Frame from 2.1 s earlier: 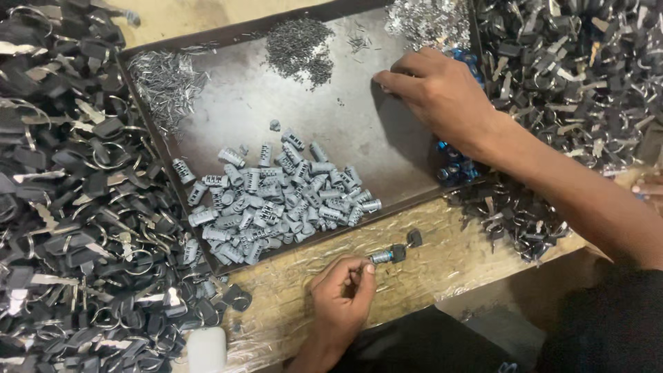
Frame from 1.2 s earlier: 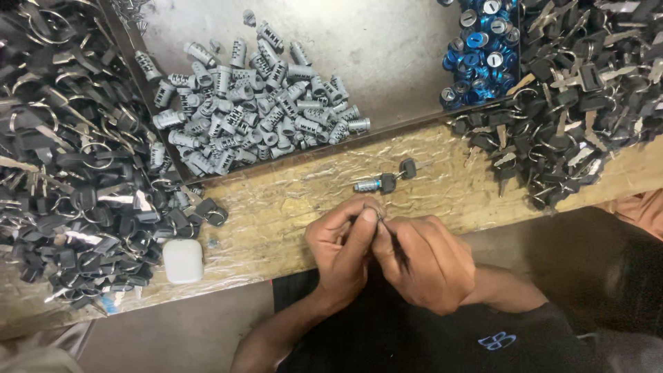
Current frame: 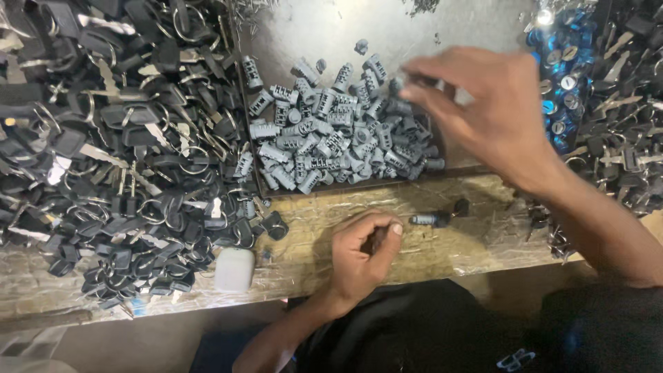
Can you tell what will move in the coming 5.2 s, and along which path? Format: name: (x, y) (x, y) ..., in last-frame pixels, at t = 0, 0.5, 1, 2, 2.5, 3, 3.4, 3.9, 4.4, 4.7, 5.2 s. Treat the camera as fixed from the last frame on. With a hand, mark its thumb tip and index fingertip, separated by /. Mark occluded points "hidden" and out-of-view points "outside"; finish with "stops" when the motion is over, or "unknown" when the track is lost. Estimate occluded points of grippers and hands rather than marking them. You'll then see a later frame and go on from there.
grey slotted lock cylinder: (398, 85) (436, 198) (428, 248) (422, 256) (428, 260) (397, 243) (402, 239) (396, 226) (390, 238) (427, 257) hidden
blue lock cap: hidden hidden hidden hidden hidden hidden hidden (494, 130) (460, 205) (440, 250) hidden
left hand: (399, 227)/(399, 228) (401, 224)/(407, 234) (417, 249)/(421, 252) (411, 255)/(405, 263) (430, 264)/(424, 254) (387, 241)/(394, 235) (390, 238)/(395, 237) (394, 225)/(394, 221) (387, 237)/(390, 230) (403, 255)/(418, 252) (411, 290)/(413, 274)
right hand: (406, 99)/(402, 75) (445, 209)/(442, 183) (431, 253)/(438, 234) (420, 254)/(435, 250) (407, 260)/(424, 251) (549, 144)/(556, 129) (500, 122)/(512, 119) (507, 143)/(508, 143) (485, 134)/(490, 122) (451, 245)/(453, 232) (413, 297)/(427, 279)

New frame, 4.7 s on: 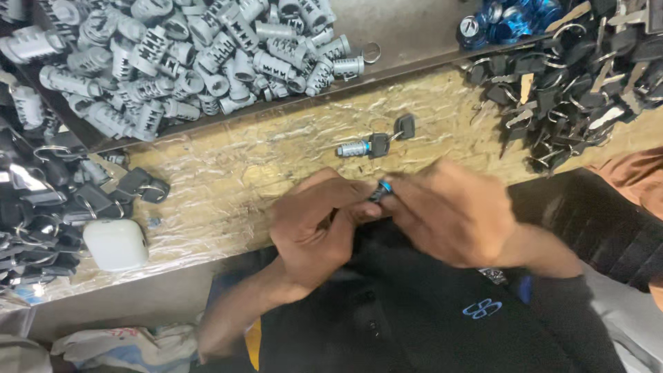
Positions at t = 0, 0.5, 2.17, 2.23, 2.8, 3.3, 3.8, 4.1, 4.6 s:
blue-capped lock cylinder with two keys: (378, 144) (378, 144) (379, 163) (372, 164) hidden hidden hidden hidden hidden
left hand: (346, 196)/(361, 191) (368, 232)/(370, 214) (372, 199)/(377, 190) (387, 207)/(391, 204) (336, 171)/(342, 174) (344, 203)/(357, 198) (333, 170)/(334, 167) (339, 172)/(349, 172) (362, 194)/(360, 183)
right hand: (401, 177)/(400, 162) (371, 239)/(382, 219) (382, 190)/(396, 189) (398, 199)/(405, 197) outside (378, 190)/(359, 191) outside outside (384, 184)/(388, 177)

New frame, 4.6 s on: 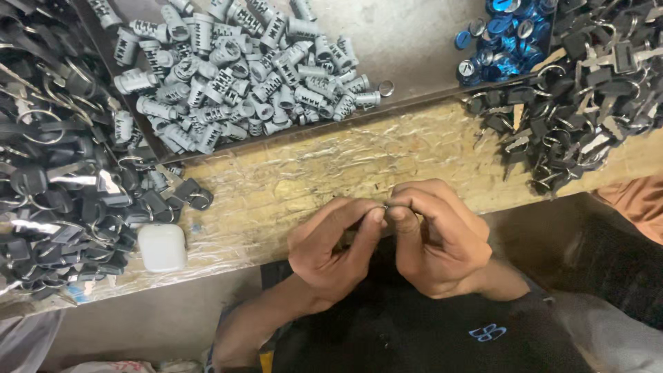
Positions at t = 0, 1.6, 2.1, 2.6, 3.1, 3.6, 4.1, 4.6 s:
grey slotted lock cylinder: (368, 99) (368, 99) (368, 99) (368, 99) (368, 99) (368, 99) (381, 113) (377, 104)
left hand: (378, 210)/(376, 200) (343, 174)/(348, 177) (346, 176)/(351, 178) (344, 173)/(349, 174) (372, 200)/(383, 198) (365, 207)/(372, 202) (364, 192)/(366, 189) (365, 182)/(365, 183)

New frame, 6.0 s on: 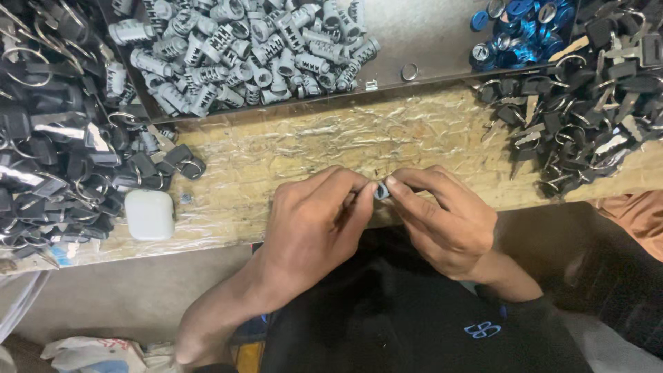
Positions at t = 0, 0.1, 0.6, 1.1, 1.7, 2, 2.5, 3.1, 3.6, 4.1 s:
blue cap with silver inside: (409, 72) (409, 72) (409, 72) (425, 91) hidden hidden hidden hidden hidden hidden
grey slotted lock cylinder: (381, 191) (381, 192) (383, 178) (361, 175) (363, 171) (362, 174) (375, 252) (384, 220) (356, 191) (331, 195)
blue lock cap: hidden hidden hidden hidden (440, 28) (397, 147) (391, 187) (385, 223) (357, 193) (334, 194)
pair of black-headed keys on a ring: hidden hidden hidden hidden hidden hidden hidden hidden (418, 183) (370, 207)
left hand: (373, 192)/(364, 191) (375, 193)/(365, 194) (381, 188)/(376, 170) (358, 184)/(361, 182) (358, 180)/(360, 176) (355, 179)/(358, 170) (362, 239)/(370, 222) (367, 216)/(382, 215) (345, 191)/(366, 192) (329, 194)/(338, 181)
right hand: (401, 205)/(391, 177) (403, 210)/(392, 180) (399, 201)/(404, 180) (451, 107)/(424, 76) (444, 43)/(462, 20) (424, 146)/(408, 123) (372, 255)/(389, 228) (481, 169)/(475, 149) (437, 183)/(428, 165) (389, 220)/(386, 203)

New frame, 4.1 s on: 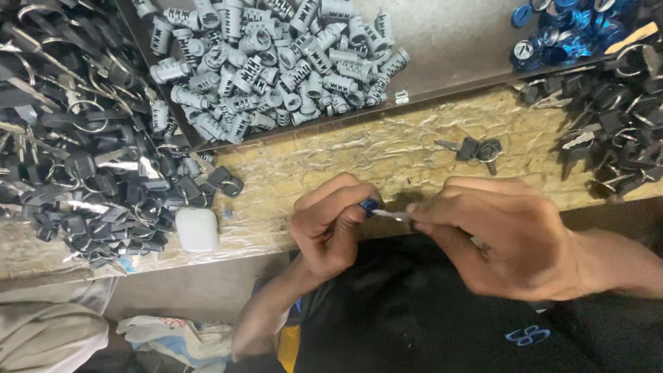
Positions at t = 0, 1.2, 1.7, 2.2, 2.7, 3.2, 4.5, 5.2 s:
grey slotted lock cylinder: (366, 208) (388, 147) stops
blue lock cap: (369, 206) (402, 146) stops
pair of black-headed keys on a ring: (406, 217) (428, 140) stops
left hand: (364, 205)/(372, 189) (398, 179)/(399, 166) (387, 152)/(389, 147) (380, 154)/(376, 151) (390, 147)/(386, 144) (427, 183)/(434, 177) (367, 176)/(372, 183) (406, 188)/(407, 184)
right hand: (427, 227)/(423, 211) outside outside outside outside (462, 189)/(440, 175) (430, 31)/(423, 25) (436, 184)/(429, 182)

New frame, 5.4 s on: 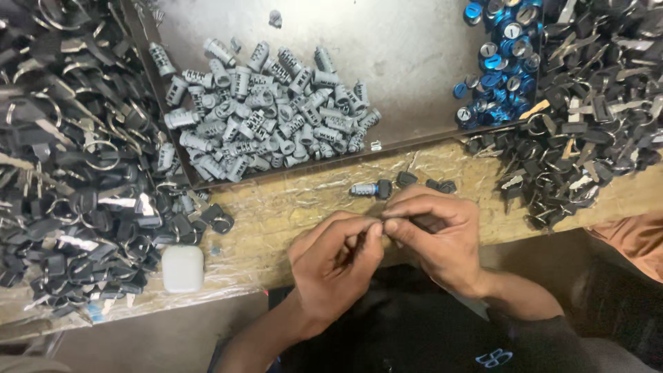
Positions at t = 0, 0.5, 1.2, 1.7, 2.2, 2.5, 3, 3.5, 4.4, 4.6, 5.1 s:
left hand: (376, 230)/(374, 226) (356, 214)/(357, 215) (359, 205)/(359, 206) (366, 180)/(364, 180) (364, 190)/(361, 192) (361, 202)/(360, 203) (354, 194)/(354, 196) (338, 181)/(343, 181) (369, 226)/(381, 224) (366, 226)/(379, 226) (363, 222)/(369, 219)
right hand: (391, 222)/(389, 214) outside outside outside outside outside outside unknown

